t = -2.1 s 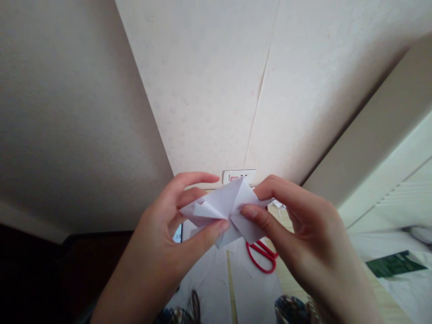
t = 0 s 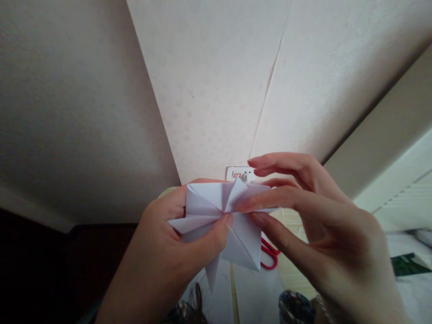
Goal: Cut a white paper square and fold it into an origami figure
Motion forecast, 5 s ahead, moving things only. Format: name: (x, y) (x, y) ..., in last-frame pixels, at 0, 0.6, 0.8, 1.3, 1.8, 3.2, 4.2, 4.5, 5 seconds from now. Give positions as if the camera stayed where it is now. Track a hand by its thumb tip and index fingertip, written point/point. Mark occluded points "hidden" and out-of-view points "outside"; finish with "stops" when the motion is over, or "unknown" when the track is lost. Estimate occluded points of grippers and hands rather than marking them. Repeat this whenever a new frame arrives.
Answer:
white folded origami paper: (224, 221) (227, 224) (230, 223) (232, 224) (231, 226) (222, 211) (219, 212) (224, 212) (225, 208)
left hand: (242, 213)/(241, 207) (246, 233)/(245, 204) (248, 229)/(241, 202) (255, 214)/(246, 202) (255, 214)/(237, 192) (242, 214)/(220, 177) (234, 205)/(216, 180) (242, 206)/(223, 178) (240, 203)/(222, 173)
right hand: (252, 210)/(239, 212) (256, 214)/(242, 233) (258, 213)/(249, 234) (258, 211)/(251, 230) (256, 213)/(247, 226) (252, 202)/(268, 221) (249, 201)/(267, 223) (236, 202)/(249, 218) (241, 198)/(249, 213)

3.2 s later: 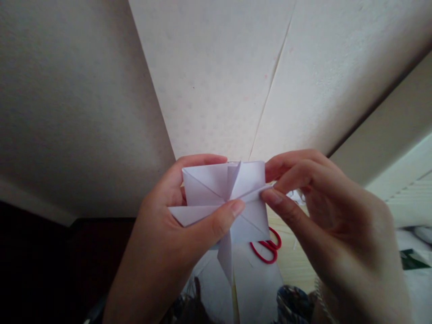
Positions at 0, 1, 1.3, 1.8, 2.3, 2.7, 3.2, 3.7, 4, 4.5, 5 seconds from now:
white folded origami paper: (227, 203) (224, 204) (228, 205) (230, 201) (231, 201) (231, 200) (232, 200) (237, 197) (234, 197) (233, 203) (231, 201)
left hand: (247, 207)/(224, 168) (239, 198)/(220, 171) (248, 199)/(228, 169) (246, 196)/(226, 164) (249, 196)/(225, 175) (246, 195)/(224, 177) (251, 205)/(226, 180) (250, 196)/(225, 167) (249, 195)/(226, 170) (252, 209)/(230, 177) (250, 205)/(226, 174)
right hand: (259, 194)/(276, 213) (256, 193)/(274, 215) (241, 194)/(255, 211) (247, 191)/(254, 207) (247, 197)/(253, 208) (246, 191)/(254, 209) (250, 190)/(271, 218) (252, 189)/(265, 214) (250, 192)/(264, 216) (253, 199)/(278, 224) (250, 196)/(276, 220)

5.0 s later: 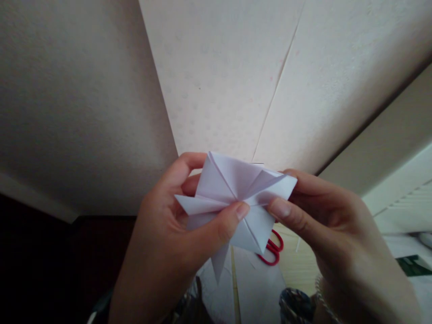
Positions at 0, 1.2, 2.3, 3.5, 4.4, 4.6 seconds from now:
white folded origami paper: (237, 202) (237, 201) (239, 194) (245, 187) (233, 193) (233, 195)
left hand: (255, 207)/(232, 176) (252, 197)/(229, 172) (239, 190)/(226, 174) (234, 185)/(216, 166) (222, 177)/(210, 162) (224, 178)/(213, 162)
right hand: (256, 198)/(281, 222) (275, 193)/(286, 220) (268, 180)/(269, 193) (264, 186)/(272, 212) (245, 215)/(242, 192) (256, 215)/(250, 184)

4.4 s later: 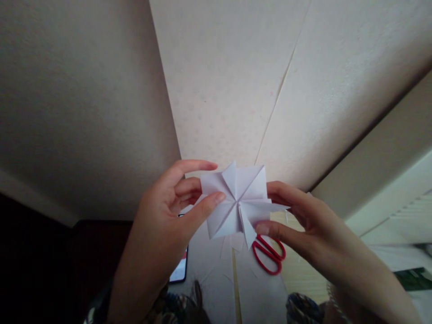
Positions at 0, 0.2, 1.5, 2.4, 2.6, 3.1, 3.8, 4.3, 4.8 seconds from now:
white folded origami paper: (236, 202) (236, 203) (248, 207) (274, 180) (249, 178) (224, 175) (245, 188) (240, 199) (235, 206)
left hand: (227, 186)/(216, 172) (228, 188)/(219, 173) (260, 212)/(245, 181) (266, 205)/(253, 186) (282, 214)/(259, 171) (230, 178)/(228, 171) (245, 194)/(239, 194) (246, 189)/(244, 193) (238, 182)/(243, 202)
right hand: (248, 222)/(245, 200) (258, 223)/(252, 193) (252, 209)/(259, 222) (282, 190)/(272, 183) (259, 201)/(246, 175) (268, 196)/(261, 178) (263, 193)/(266, 197) (272, 200)/(270, 188) (258, 218)/(258, 186)

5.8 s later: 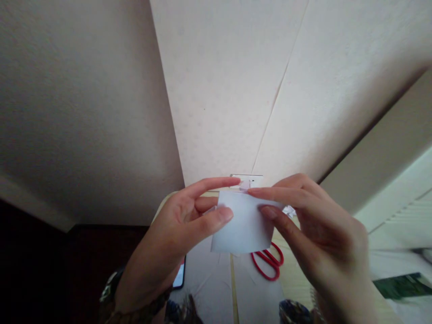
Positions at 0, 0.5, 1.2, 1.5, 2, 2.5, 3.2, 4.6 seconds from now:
white folded origami paper: (244, 221) (244, 220) (242, 221) (244, 223) (247, 229) (241, 221) (249, 226) (241, 224)
left hand: (241, 204)/(241, 183) (238, 204)/(249, 203) (230, 197)/(248, 203) (228, 199)/(246, 204) (229, 194)/(249, 201) (225, 192)/(247, 202) (236, 197)/(253, 208) (245, 208)/(253, 205)
right hand: (262, 206)/(249, 194) (265, 208)/(243, 198) (269, 215)/(246, 211) (266, 216)/(246, 214) (255, 219)/(253, 224) (253, 251)/(236, 213) (249, 215)/(259, 215) (251, 213)/(260, 222)

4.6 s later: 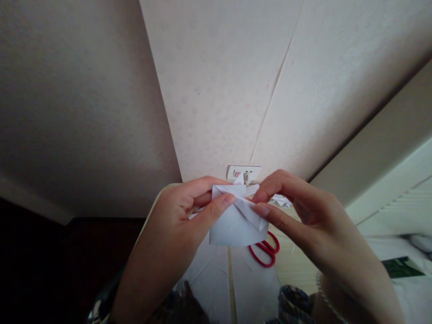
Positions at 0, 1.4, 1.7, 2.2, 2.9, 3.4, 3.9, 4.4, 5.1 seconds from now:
white folded origami paper: (238, 213) (235, 182) (235, 183) (235, 183) (236, 182) (236, 183) (234, 182) (227, 182) (239, 191)
left hand: (242, 197)/(250, 194) (247, 195)/(241, 174) (247, 188)/(238, 179) (247, 197)/(244, 179) (250, 209)/(241, 172) (251, 209)/(242, 171) (257, 202)/(243, 173) (246, 193)/(232, 170) (253, 208)/(244, 183)
right hand: (248, 202)/(257, 211) (257, 180)/(261, 206) (257, 182)/(260, 207) (256, 182)/(259, 202) (256, 183)/(260, 204) (256, 183)/(259, 207) (255, 186)/(260, 212) (254, 188)/(257, 201) (254, 187)/(260, 200)

